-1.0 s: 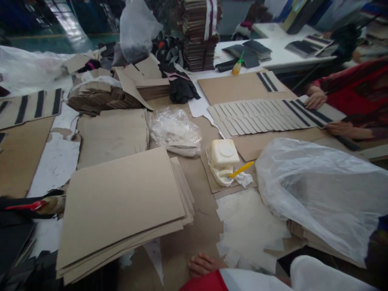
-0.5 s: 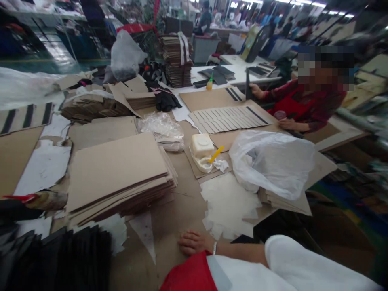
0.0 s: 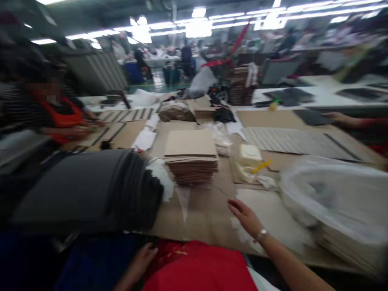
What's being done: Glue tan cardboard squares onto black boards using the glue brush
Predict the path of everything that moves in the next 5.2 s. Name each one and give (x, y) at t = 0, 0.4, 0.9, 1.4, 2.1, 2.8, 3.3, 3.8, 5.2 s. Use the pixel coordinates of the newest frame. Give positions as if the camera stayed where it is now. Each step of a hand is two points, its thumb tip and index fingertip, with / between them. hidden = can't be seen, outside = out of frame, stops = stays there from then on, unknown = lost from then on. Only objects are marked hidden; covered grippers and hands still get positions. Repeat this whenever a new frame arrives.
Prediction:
black board: (70, 188) (70, 188) (70, 188) (64, 191) (91, 204) (204, 214) (203, 217) stops
yellow-handled glue brush: (261, 167) (261, 167) (261, 167) (261, 167) (261, 167) (261, 167) (261, 166) (267, 174) (261, 136)
right hand: (229, 209)/(226, 204) (185, 216)/(183, 212) (144, 241)/(149, 234) (107, 215)/(109, 224) (131, 189)/(129, 192) (228, 207)/(229, 206) (256, 166)/(257, 170) (260, 172)/(259, 173) (249, 134)/(251, 137)

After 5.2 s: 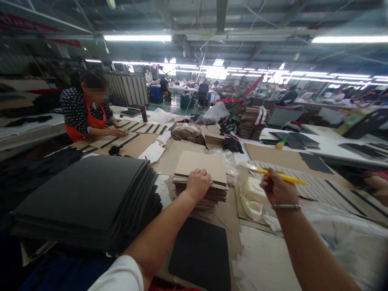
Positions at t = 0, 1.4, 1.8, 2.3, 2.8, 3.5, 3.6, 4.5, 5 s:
tan cardboard square: (201, 166) (201, 166) (200, 162) (215, 161) (203, 249) (199, 243) stops
yellow-handled glue brush: (276, 175) (244, 166) (276, 178) (269, 221) (240, 264) (231, 246) (230, 246) (227, 243) (208, 217)
left hand: (212, 182)/(208, 180) (211, 182)/(207, 173) (210, 173)/(208, 174) (200, 191)/(194, 190) (177, 249)/(175, 255) (177, 245)/(173, 254) (178, 245)/(174, 255) (188, 248)/(196, 245) (199, 254)/(203, 241)
right hand: (266, 170)/(266, 173) (235, 164)/(235, 168) (263, 170)/(257, 165) (243, 195)/(245, 195) (230, 261)/(230, 260) (223, 252)/(224, 252) (224, 253)/(224, 253) (223, 251)/(224, 247) (203, 215)/(202, 222)

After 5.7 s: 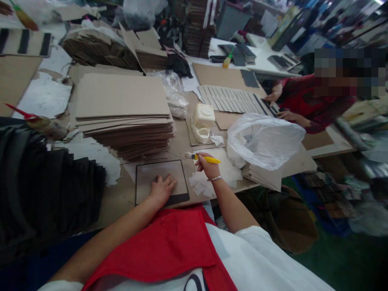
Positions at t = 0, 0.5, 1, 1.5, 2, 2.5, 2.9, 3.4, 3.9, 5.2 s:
yellow-handled glue brush: (203, 158) (203, 158) (194, 168) (191, 158) (198, 160) (189, 168) (184, 159) (183, 159) (176, 165) (180, 168)
thin white strip: hidden hidden (185, 163) (182, 166) (188, 167) (171, 175) (159, 166) stops
left hand: (168, 187)/(176, 180) (170, 186)/(179, 179) (185, 164)/(184, 166) (177, 166)/(176, 163) (183, 168)/(184, 169) (162, 178)/(163, 179) (142, 170)/(141, 168) (142, 170)/(138, 165) (163, 180)/(165, 169) (171, 181)/(164, 165)
right hand: (199, 155)/(196, 155) (202, 160)/(200, 157) (190, 168)/(187, 166) (189, 165)/(187, 161) (194, 163)/(192, 161) (182, 174)/(183, 171) (177, 162)/(178, 160) (176, 163)/(177, 160) (173, 170)/(170, 167) (176, 171)/(172, 168)

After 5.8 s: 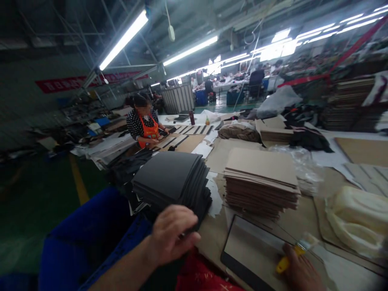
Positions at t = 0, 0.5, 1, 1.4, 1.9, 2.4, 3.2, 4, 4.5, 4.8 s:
black board: (167, 172) (167, 172) (181, 197) (258, 258) (263, 261) (266, 255) stops
yellow-handled glue brush: (295, 253) (330, 281) (328, 286) (317, 286) (314, 286) (331, 272) hidden (351, 194) (260, 145) (313, 152)
right hand: (290, 266)/(281, 253) (314, 276)/(310, 264) (312, 275)/(309, 272) (297, 277)/(307, 279) (302, 281)/(304, 278) (325, 261)/(315, 257) unknown

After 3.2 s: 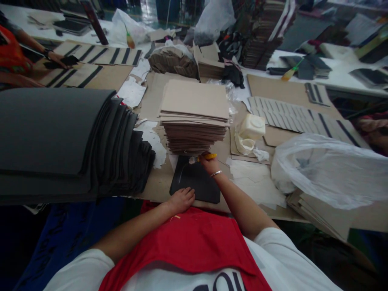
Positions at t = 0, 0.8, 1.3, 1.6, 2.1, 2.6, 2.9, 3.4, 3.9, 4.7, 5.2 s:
tan cardboard square: (195, 99) (195, 99) (195, 99) (195, 99) (197, 101) (214, 81) (217, 142) (200, 175) (197, 174) stops
yellow-handled glue brush: hidden (270, 111) (198, 63) (245, 72) (305, 83) (268, 137) (261, 166) (224, 179) (222, 178) (220, 178) (220, 175)
left hand: (190, 201)/(194, 197) (222, 152)/(225, 143) (221, 128)/(215, 109) (218, 123)/(214, 111) (218, 122)/(209, 113) (210, 111)/(200, 104) (194, 162)/(185, 150) (177, 174)/(176, 180) (177, 175)/(176, 180) (178, 175)/(175, 181) (177, 175)/(174, 176)

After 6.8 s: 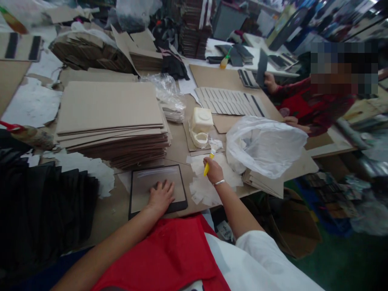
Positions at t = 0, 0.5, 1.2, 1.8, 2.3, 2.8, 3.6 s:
yellow-handled glue brush: (209, 163) (204, 165) (183, 175) (180, 162) (183, 160) (182, 175) (187, 184)
thin white strip: hidden (196, 168) (158, 183) (155, 172) stops
left hand: (172, 197)/(174, 184) (180, 181)/(171, 168) (144, 180)/(145, 183) (138, 173)/(136, 178) (139, 173)/(135, 169) (142, 189)/(137, 177) unknown
right hand: (204, 163)/(203, 159) (199, 166)/(197, 164) (174, 180)/(177, 178) (172, 167)/(175, 163) (174, 166)/(176, 161) (177, 179)/(175, 174) (173, 190)/(179, 178)

